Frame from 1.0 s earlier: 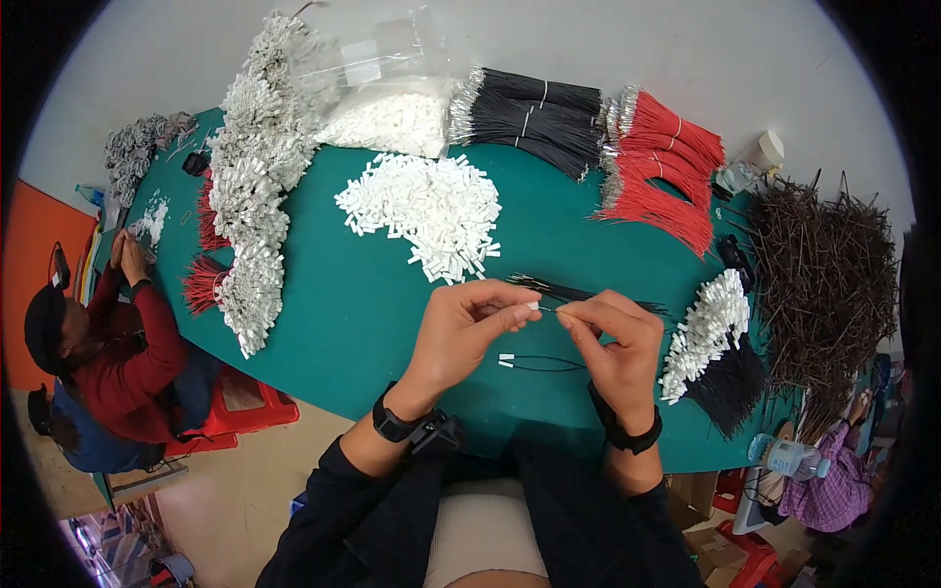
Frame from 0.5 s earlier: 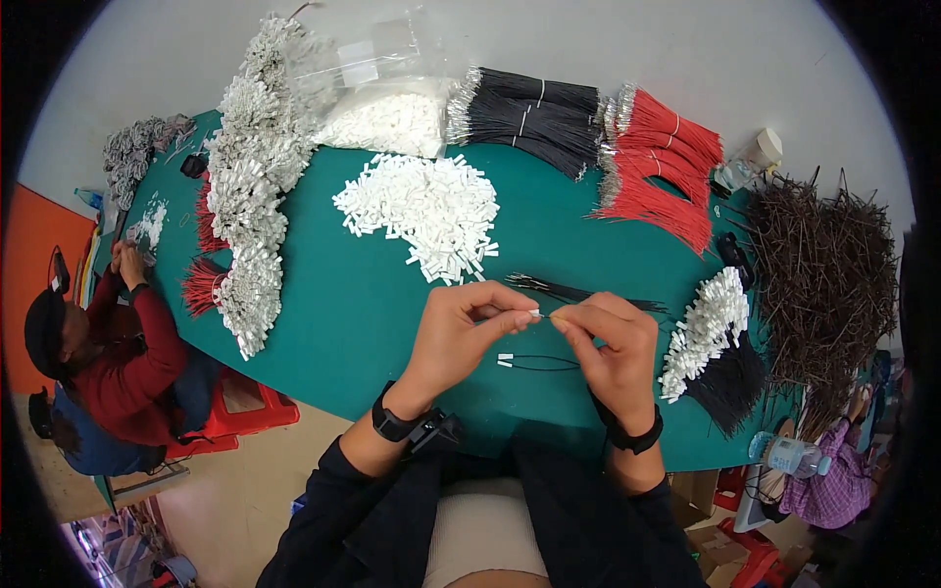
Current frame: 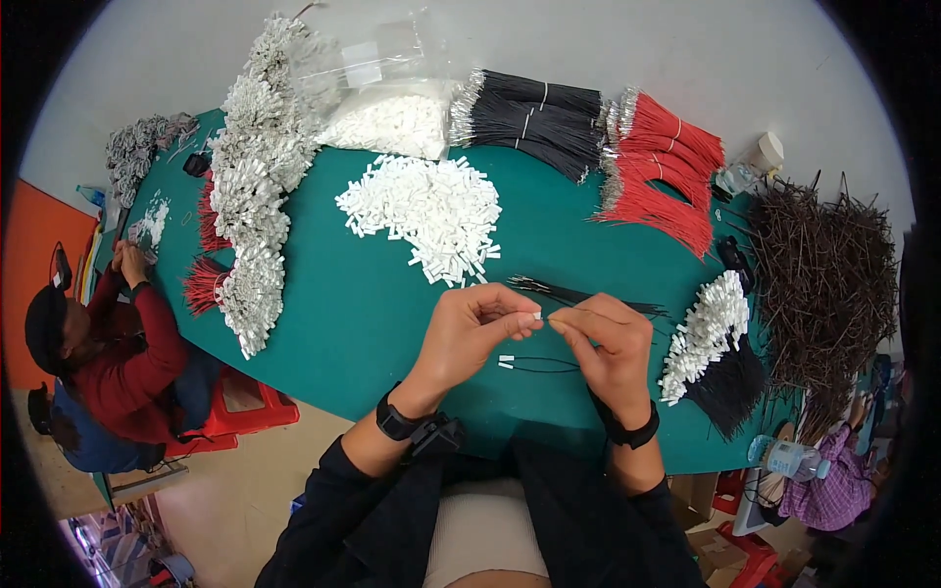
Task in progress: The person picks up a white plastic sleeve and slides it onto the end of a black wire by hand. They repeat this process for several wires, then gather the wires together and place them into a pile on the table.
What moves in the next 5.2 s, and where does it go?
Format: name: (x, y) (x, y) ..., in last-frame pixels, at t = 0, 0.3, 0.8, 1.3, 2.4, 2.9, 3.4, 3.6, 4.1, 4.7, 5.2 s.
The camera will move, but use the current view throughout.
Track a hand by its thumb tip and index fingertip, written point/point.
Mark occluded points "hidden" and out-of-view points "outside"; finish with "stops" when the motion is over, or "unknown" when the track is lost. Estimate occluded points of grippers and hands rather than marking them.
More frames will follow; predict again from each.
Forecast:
white plastic sleeve: (538, 315) (539, 316) (519, 359) (519, 379) stops
black wire: (548, 319) (548, 319) (551, 367) (559, 378) stops
white plastic sleeve: hidden hidden hidden hidden (525, 303) (526, 307) (528, 309) (527, 310) (531, 311) (534, 317) (517, 332)
black wire: hidden hidden hidden hidden (561, 308) (561, 312) (557, 314) (557, 314) (550, 317) (546, 323) (551, 352)
left hand: (528, 316)/(534, 310) (531, 317)/(536, 311) (516, 361)/(516, 356) (474, 286)/(475, 278) (519, 309)/(523, 299) (519, 311)/(523, 300) (523, 313)/(525, 302) (523, 315)/(525, 304) (526, 317)/(528, 307) (530, 322)/(531, 312) (509, 319)/(506, 310)
right hand: (560, 323)/(558, 312) (556, 324)/(556, 313) (557, 370)/(558, 361) (565, 294)/(567, 289) (571, 314)/(572, 307) (576, 317)/(576, 309) (569, 319)/(571, 311) (569, 319)/(571, 311) (560, 321)/(562, 314) (555, 326)/(556, 317) (561, 354)/(564, 345)

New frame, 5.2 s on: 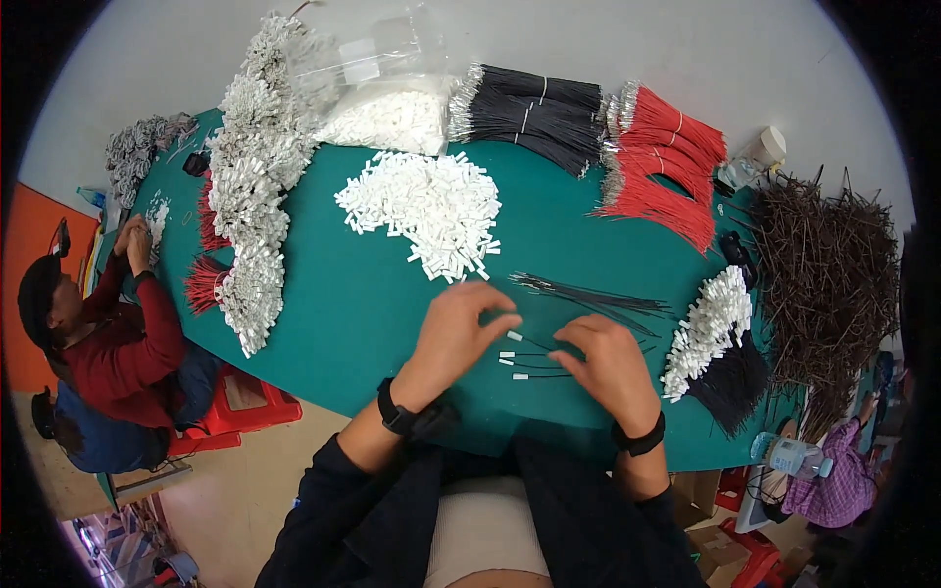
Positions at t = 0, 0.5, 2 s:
left hand: (510, 318)/(507, 308) (489, 246)/(490, 243) (519, 290)/(526, 283)
right hand: (563, 352)/(566, 343) (569, 298)/(572, 296) (571, 312)/(574, 302)

